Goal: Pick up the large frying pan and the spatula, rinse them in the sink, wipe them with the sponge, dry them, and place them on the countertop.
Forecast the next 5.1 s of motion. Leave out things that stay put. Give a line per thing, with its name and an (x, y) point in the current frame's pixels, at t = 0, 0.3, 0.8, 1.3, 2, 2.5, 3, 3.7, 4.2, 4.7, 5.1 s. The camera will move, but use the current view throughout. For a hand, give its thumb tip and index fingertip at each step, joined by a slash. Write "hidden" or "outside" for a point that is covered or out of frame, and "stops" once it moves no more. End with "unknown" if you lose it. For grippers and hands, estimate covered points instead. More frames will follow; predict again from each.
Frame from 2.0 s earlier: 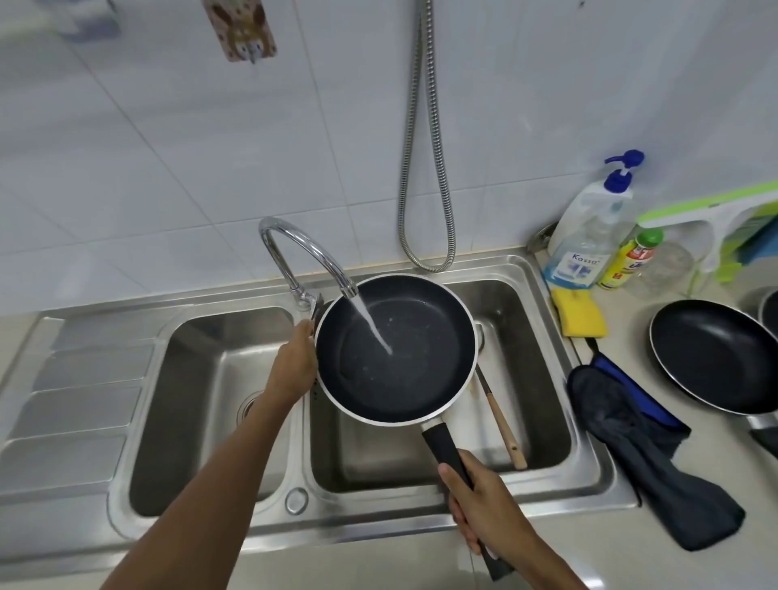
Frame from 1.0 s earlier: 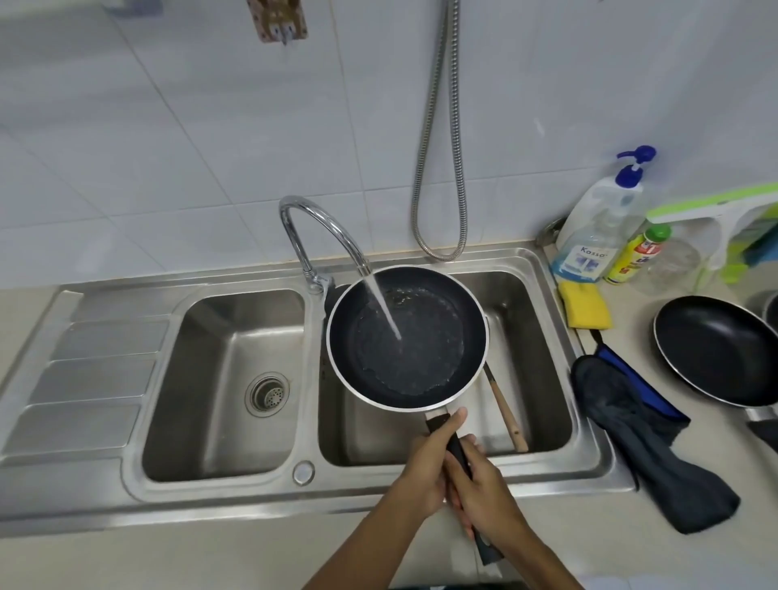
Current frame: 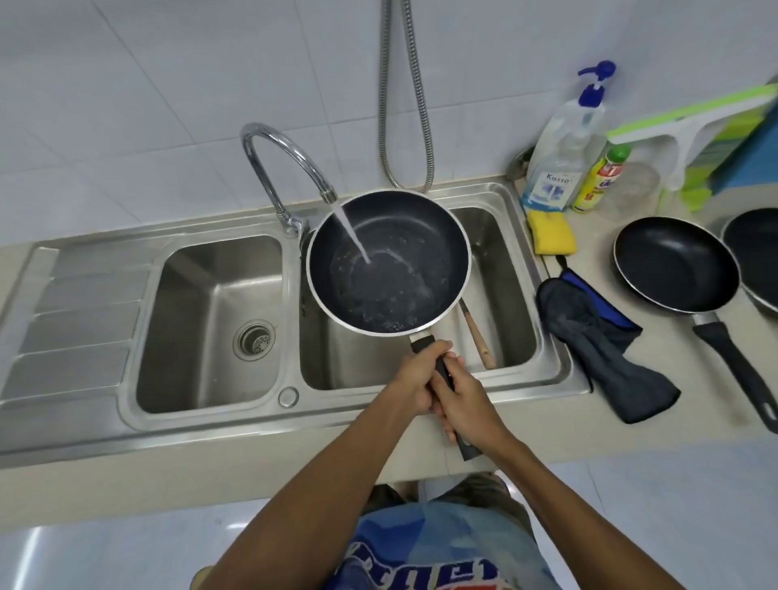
black frying pan with purple underside: (389, 263) (370, 259) (395, 275) (396, 272) (392, 254) (380, 248) (367, 269) (361, 292) (364, 299) (364, 275) (364, 278)
left hand: (454, 347)/(454, 359) (436, 338)/(437, 350) (462, 360)/(463, 366) (475, 342)/(471, 351) (483, 324)/(478, 329) (461, 324)/(467, 335) (427, 336)/(428, 356) (419, 328)/(429, 361) (284, 322)/(260, 333) (300, 258)/(265, 200) (291, 253)/(270, 199)
right hand: (433, 367)/(425, 367) (416, 359)/(409, 359) (446, 372)/(437, 376) (445, 367)/(453, 338) (468, 363)/(464, 322) (432, 354)/(435, 330) (405, 355)/(403, 364) (410, 343)/(400, 365) (410, 364)/(409, 373) (405, 342)/(410, 354) (404, 341)/(409, 347)

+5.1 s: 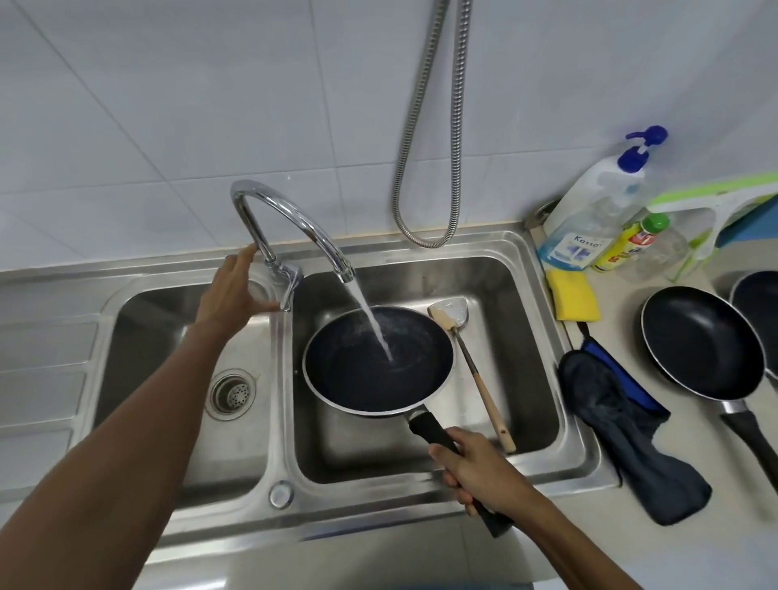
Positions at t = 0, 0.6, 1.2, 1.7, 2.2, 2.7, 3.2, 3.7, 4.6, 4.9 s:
black frying pan with purple underside: (378, 361) (394, 359) (403, 354) (441, 377) (425, 386) (431, 384) (458, 364) (443, 336) (458, 337) (453, 343)
dark grey and blue cloth: (625, 429) (625, 429) (625, 429) (625, 429) (622, 414) (517, 388) (396, 324) (422, 404) (411, 386) (485, 390)
chrome faucet handle: (289, 280) (289, 263) stops
left hand: (285, 315)/(259, 249) (295, 268)/(267, 263) (465, 411)/(492, 450) (520, 446)/(527, 473) (483, 466)/(472, 493) (466, 495)/(455, 518) (441, 505)/(433, 513) (425, 475)/(418, 486) (435, 477)/(429, 498) (437, 474)/(413, 489)
right hand: (429, 447)/(434, 453) (455, 451)/(463, 445) (488, 488)/(483, 443) (514, 512)/(516, 500) (596, 441)/(595, 399) (514, 382)/(500, 343) (389, 351)/(377, 312) (414, 410)/(390, 378) (389, 392)/(379, 368) (492, 393)/(476, 384)

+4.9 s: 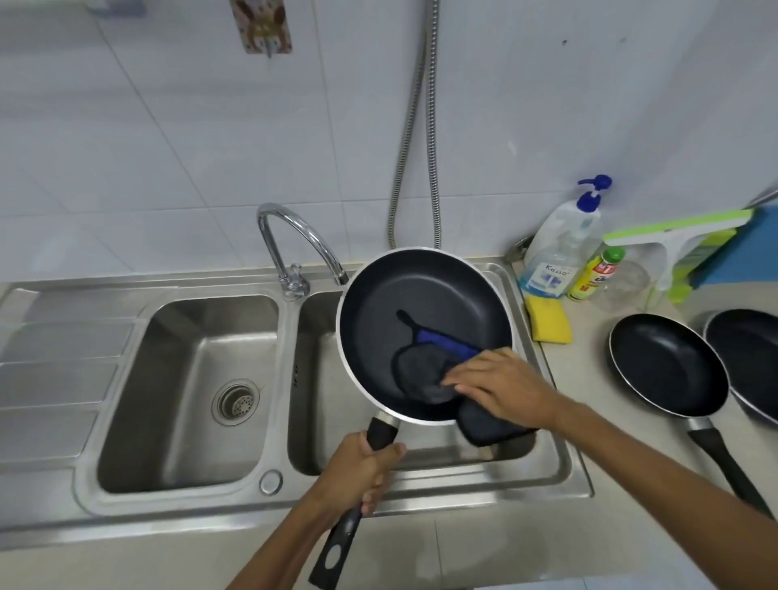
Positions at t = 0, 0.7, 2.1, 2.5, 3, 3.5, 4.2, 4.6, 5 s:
black frying pan with purple underside: (424, 336) (454, 352) (463, 360) (432, 361) (464, 354) (478, 349) (651, 348) outside outside
dark grey and blue cloth: (452, 380) (446, 292) (446, 389) (603, 395) (623, 460) (638, 461) stops
left hand: (406, 449)/(384, 459) (420, 467)/(393, 483) (429, 470)/(415, 471) (436, 476)/(430, 488) (484, 469)/(487, 484) (509, 426)/(547, 477) (686, 443)/(678, 481) outside outside
right hand: (460, 385)/(449, 380) (446, 271)/(436, 264) (452, 443)/(440, 406) (632, 422)/(620, 393) (580, 468)/(581, 437) (547, 490)/(536, 459) (720, 523)/(694, 472) outside outside

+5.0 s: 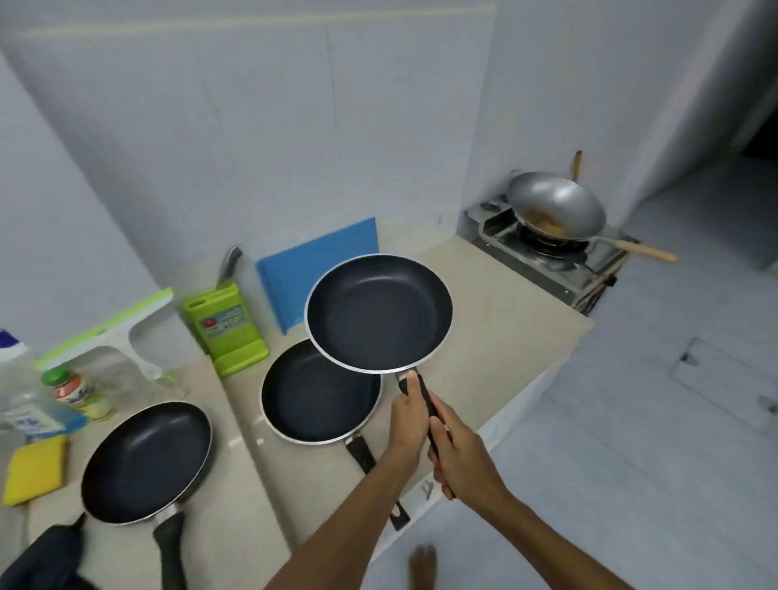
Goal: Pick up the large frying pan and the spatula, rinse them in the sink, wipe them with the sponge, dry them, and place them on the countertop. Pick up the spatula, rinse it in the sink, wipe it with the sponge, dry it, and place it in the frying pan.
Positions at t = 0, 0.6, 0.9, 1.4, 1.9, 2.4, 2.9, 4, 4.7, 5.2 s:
black frying pan with purple underside: (378, 313) (440, 268) (449, 272) (475, 267) (477, 270) (475, 270) (475, 273) (439, 320) hidden hidden
left hand: (413, 376)/(438, 411) (464, 335)/(477, 357) (464, 336)/(481, 357) (481, 335)/(498, 352) (482, 338)/(499, 355) (479, 341)/(495, 358) (483, 340)/(496, 358) (235, 516)/(193, 525) outside outside
right hand: (429, 417)/(422, 396) (480, 355)/(473, 337) (484, 358)/(475, 347) (505, 352)/(494, 348) (506, 350)/(495, 348) (503, 352)/(493, 351) (504, 356)/(494, 352) (278, 499)/(277, 469) outside outside

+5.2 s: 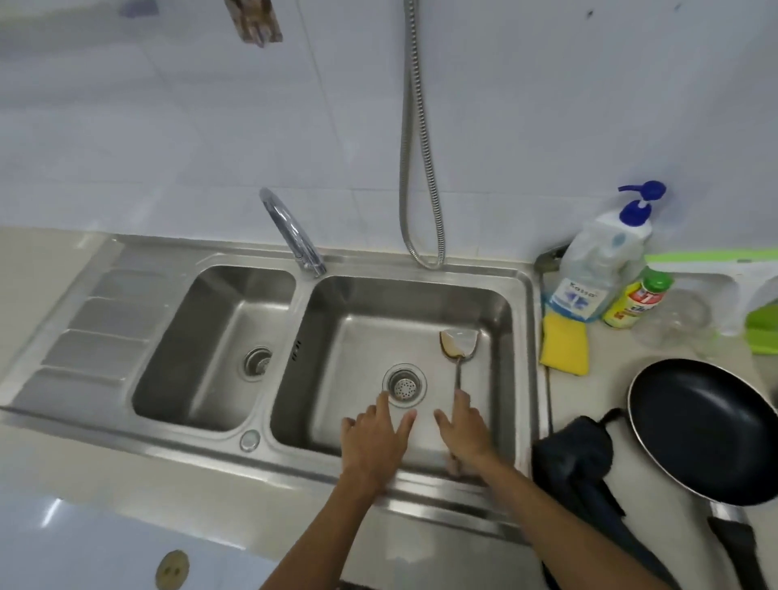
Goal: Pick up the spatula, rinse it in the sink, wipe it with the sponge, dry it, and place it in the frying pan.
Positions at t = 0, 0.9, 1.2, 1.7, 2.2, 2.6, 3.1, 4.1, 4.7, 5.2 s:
metal spatula with wooden handle: (457, 392) (382, 382) (383, 380) (376, 386) (373, 390) (384, 384) (404, 379) (399, 371) (381, 361) (382, 367)
yellow sponge: (565, 343) (565, 343) (565, 343) (565, 343) (565, 343) (565, 343) (565, 343) (413, 321) (395, 303) (407, 303)
left hand: (411, 410)/(384, 393) (310, 278)/(299, 247) (294, 271)/(301, 248) (297, 293)/(296, 262) (300, 286)/(300, 248) (323, 306)/(316, 274) (400, 368)/(409, 383) (386, 367)/(386, 382) (360, 359)/(360, 377) (360, 369)/(361, 384)
right hand: (437, 410)/(456, 393) (363, 382)/(360, 373) (361, 384)/(366, 372) (354, 388)/(359, 375) (354, 387)/(360, 377) (364, 387)/(368, 375) (400, 373)/(397, 377) (413, 327)/(410, 320) (400, 315)/(395, 310) (409, 313)/(405, 299)

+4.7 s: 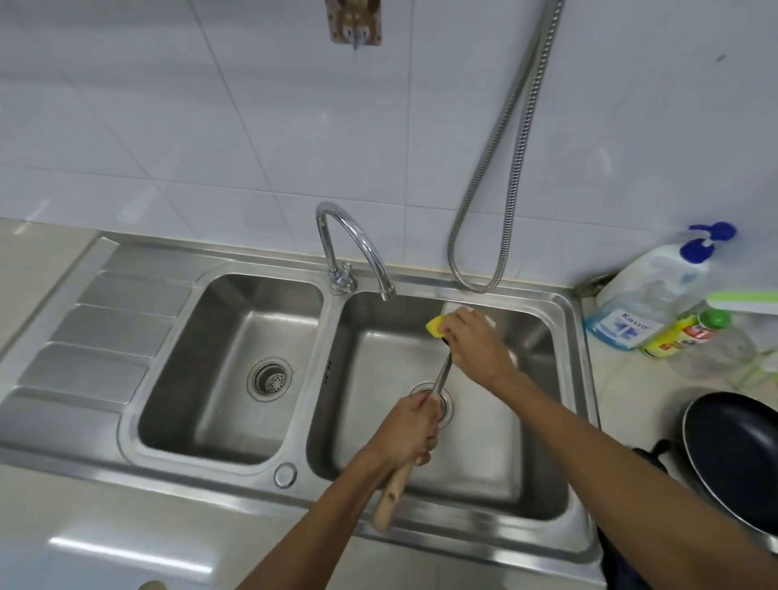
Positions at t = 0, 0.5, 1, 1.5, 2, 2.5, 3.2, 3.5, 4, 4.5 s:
metal spatula with wooden handle: (436, 391) (435, 396) (425, 393) (421, 396) (408, 399) (423, 407) (423, 404) (422, 419) (436, 422) (435, 415)
yellow sponge: (442, 326) (453, 325) (444, 339) (433, 334) (481, 326) (472, 341) (488, 338) (476, 369) (624, 357) (629, 363)
left hand: (436, 395)/(439, 416) (433, 405)/(437, 423) (426, 396)/(426, 415) (425, 398)/(426, 419) (413, 402)/(403, 410) (421, 416)/(413, 414) (420, 415)/(414, 410) (416, 431)/(411, 423) (440, 428)/(433, 431) (447, 414)/(438, 422)
right hand: (454, 341)/(449, 335) (463, 338)/(457, 323) (459, 352)/(444, 332) (449, 350)/(442, 335) (491, 333)/(483, 322) (482, 341)/(471, 332) (499, 335)/(488, 326) (483, 374)/(471, 363) (597, 376)/(604, 359) (577, 365)/(596, 349)

